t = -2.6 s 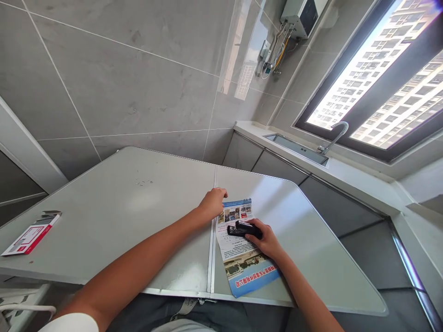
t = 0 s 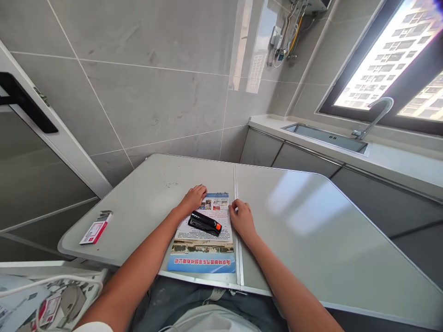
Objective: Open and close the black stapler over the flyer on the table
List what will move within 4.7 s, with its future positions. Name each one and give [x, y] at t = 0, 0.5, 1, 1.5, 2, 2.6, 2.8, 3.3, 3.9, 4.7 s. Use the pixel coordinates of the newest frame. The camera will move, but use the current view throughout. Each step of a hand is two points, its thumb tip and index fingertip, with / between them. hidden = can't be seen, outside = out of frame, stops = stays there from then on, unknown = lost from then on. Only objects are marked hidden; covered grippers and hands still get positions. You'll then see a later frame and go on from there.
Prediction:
black stapler with orange button: [205, 223] [205, 223] [205, 223] [205, 223] [205, 223] [236, 225] [237, 227] [238, 225] [238, 224] [240, 215]
blue and white printed flyer: [205, 232] [205, 232] [208, 232] [237, 236] [241, 238] stops
left hand: [205, 194]/[207, 196] [203, 193]/[203, 196] [207, 192]/[208, 195] [233, 197]/[235, 199] [219, 213]/[227, 214] [222, 235]/[224, 222] [223, 234]/[223, 223] [221, 232]/[221, 221] [224, 231]/[220, 223] [220, 210]/[222, 196]
right hand: [231, 207]/[232, 211] [226, 238]/[226, 236] [232, 260]/[227, 261] [258, 265]/[256, 269] [267, 238]/[267, 236] [237, 232]/[237, 225] [240, 237]/[238, 221] [254, 222]/[252, 226] [257, 221]/[258, 234] [250, 223]/[243, 212]

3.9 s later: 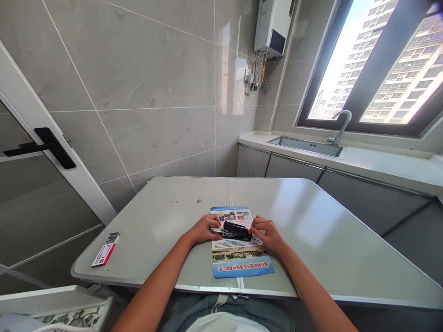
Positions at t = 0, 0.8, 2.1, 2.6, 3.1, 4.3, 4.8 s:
black stapler with orange button: [235, 231] [237, 223] [234, 228] [235, 234] stops
small strip of staples: hidden hidden [211, 216] hidden hidden [263, 205] [263, 205]
left hand: [223, 241]/[220, 234] [217, 220]/[219, 208] [210, 208]/[214, 208] [217, 220]/[221, 216] [217, 221]/[221, 211] [201, 208]/[202, 204] [205, 210]/[201, 202]
right hand: [250, 226]/[253, 238] [245, 229]/[237, 219] [239, 235]/[239, 222] [239, 230]/[235, 219] [221, 223]/[215, 225] [265, 203]/[262, 205] [265, 204]/[261, 205]

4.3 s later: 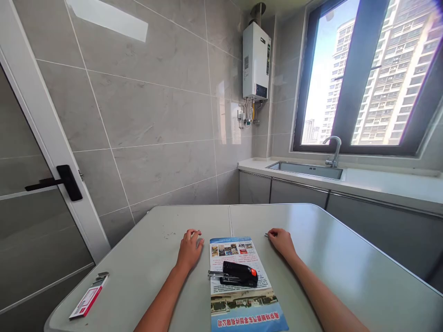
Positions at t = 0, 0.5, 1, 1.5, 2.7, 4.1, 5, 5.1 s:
black stapler with orange button: [238, 275] [238, 275] [238, 275] [238, 275] [232, 263] [233, 264] [242, 262] [237, 269]
left hand: [200, 239]/[202, 235] [205, 242]/[201, 233] [199, 240]/[202, 240] [212, 244]/[216, 243] [217, 250]/[215, 251] [220, 264]/[221, 265] [222, 266]/[222, 262] [223, 272]/[222, 265]
right hand: [271, 233]/[267, 235] [271, 233]/[267, 235] [270, 228]/[268, 231] [246, 268]/[249, 251] [233, 274]/[231, 265] [233, 274]/[232, 265] [240, 269]/[238, 261] [236, 278]/[233, 267]

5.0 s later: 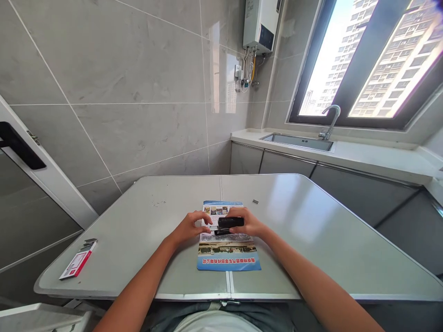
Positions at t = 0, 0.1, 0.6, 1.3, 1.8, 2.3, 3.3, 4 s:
black stapler with orange button: [230, 225] [225, 230] [228, 217] [255, 208] [254, 207] stops
left hand: [211, 230]/[211, 226] [212, 234]/[210, 228] [212, 224]/[211, 220] [214, 233]/[218, 222] stops
right hand: [228, 232]/[226, 224] [224, 239]/[221, 230] [226, 222]/[226, 216] [254, 213]/[253, 209] [252, 210]/[245, 203] stops

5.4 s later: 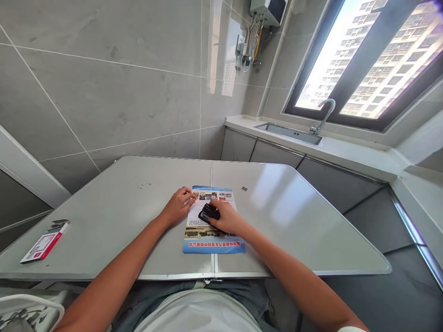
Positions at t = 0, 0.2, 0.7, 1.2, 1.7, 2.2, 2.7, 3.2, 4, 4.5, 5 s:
black stapler with orange button: [210, 214] [222, 219] [179, 225] stops
blue and white printed flyer: [213, 219] [233, 222] [251, 229] [251, 223] [246, 227] [224, 232] [203, 222] [196, 223] [184, 229] stops
left hand: [195, 199]/[197, 200] [196, 201]/[197, 203] [197, 204]/[198, 207] [202, 207]/[203, 210] [206, 210]/[209, 210] [200, 204]/[205, 203] [175, 198]/[181, 198] [192, 199]/[198, 197] [190, 187]/[191, 188] [183, 187]/[188, 187] [180, 198]/[185, 193]
right hand: [210, 219]/[211, 214] [230, 222]/[232, 220] [253, 198]/[251, 199] [241, 194]/[235, 192] [235, 194]/[231, 196] [213, 194]/[209, 197] [205, 185]/[200, 184] [210, 209]/[206, 209] [198, 218]/[194, 219] [199, 219]/[194, 219] [198, 214]/[193, 216]

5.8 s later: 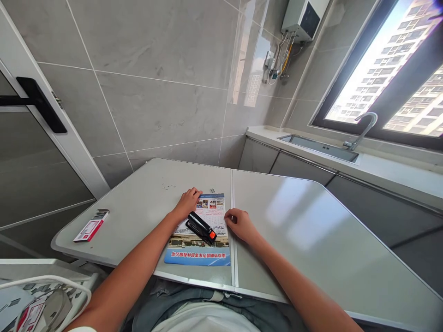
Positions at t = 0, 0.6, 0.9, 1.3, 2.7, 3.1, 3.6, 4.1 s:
black stapler with orange button: [201, 228] [201, 228] [201, 228] [201, 228] [236, 222] [235, 222] [234, 222] [232, 218]
blue and white printed flyer: [202, 230] [201, 233] [212, 242] [228, 247] [233, 240] stops
left hand: [198, 199]/[204, 195] [198, 194]/[201, 196] [207, 201]/[212, 202] [218, 213]/[224, 199] [223, 227]/[224, 220] [223, 229]/[219, 222] [221, 222]/[220, 206] [215, 208]/[218, 209]
right hand: [228, 220]/[225, 222] [229, 251]/[222, 253] [240, 255]/[236, 260] [257, 262]/[253, 268] [248, 219]/[245, 224] [252, 220]/[251, 231] [235, 226]/[232, 217] [237, 230]/[224, 226]

